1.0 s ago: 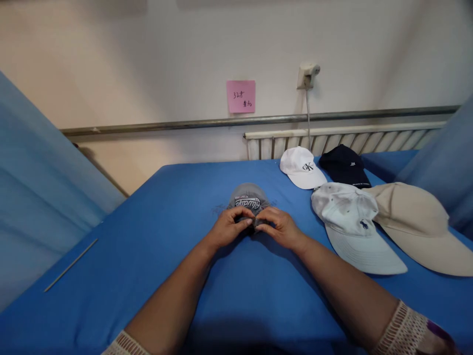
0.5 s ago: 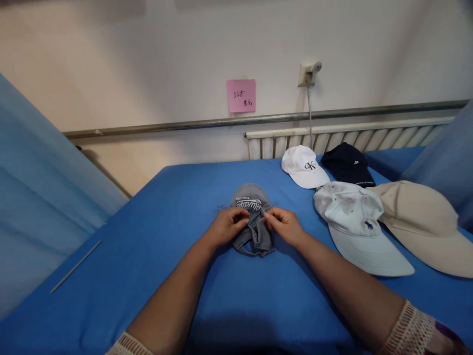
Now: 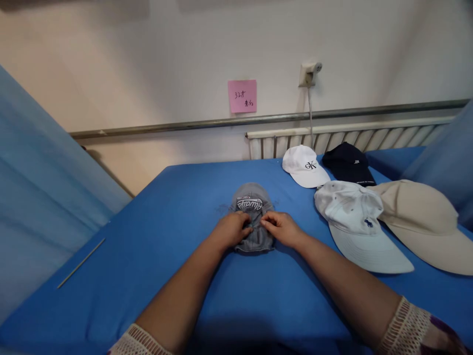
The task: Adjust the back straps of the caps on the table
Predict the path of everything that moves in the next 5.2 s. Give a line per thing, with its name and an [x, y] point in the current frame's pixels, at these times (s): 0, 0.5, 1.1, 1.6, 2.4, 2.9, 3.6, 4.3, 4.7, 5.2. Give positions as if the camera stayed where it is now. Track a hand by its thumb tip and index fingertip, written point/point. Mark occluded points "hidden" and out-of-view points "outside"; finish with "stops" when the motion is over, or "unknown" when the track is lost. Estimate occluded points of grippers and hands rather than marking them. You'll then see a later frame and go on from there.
gray baseball cap with Always lettering: [253, 217] [247, 228] [253, 240] [251, 246] [268, 244] [259, 256] [264, 253] stops
left hand: [251, 230]/[251, 226] [236, 204]/[237, 204] [244, 219]/[248, 219] [246, 220]/[251, 217] [240, 212]/[249, 205] [252, 216]/[260, 213] [256, 219]/[258, 220] [258, 214]/[263, 208] [258, 213]/[261, 207] [255, 209]/[257, 205]
right hand: [262, 223]/[261, 228] [271, 210]/[269, 208] [274, 205]/[276, 199] [263, 221]/[256, 218] [268, 210]/[268, 216] [259, 225]/[261, 212] [265, 217]/[269, 214] [269, 210]/[270, 212] [267, 221]/[267, 209] [278, 203]/[278, 199]

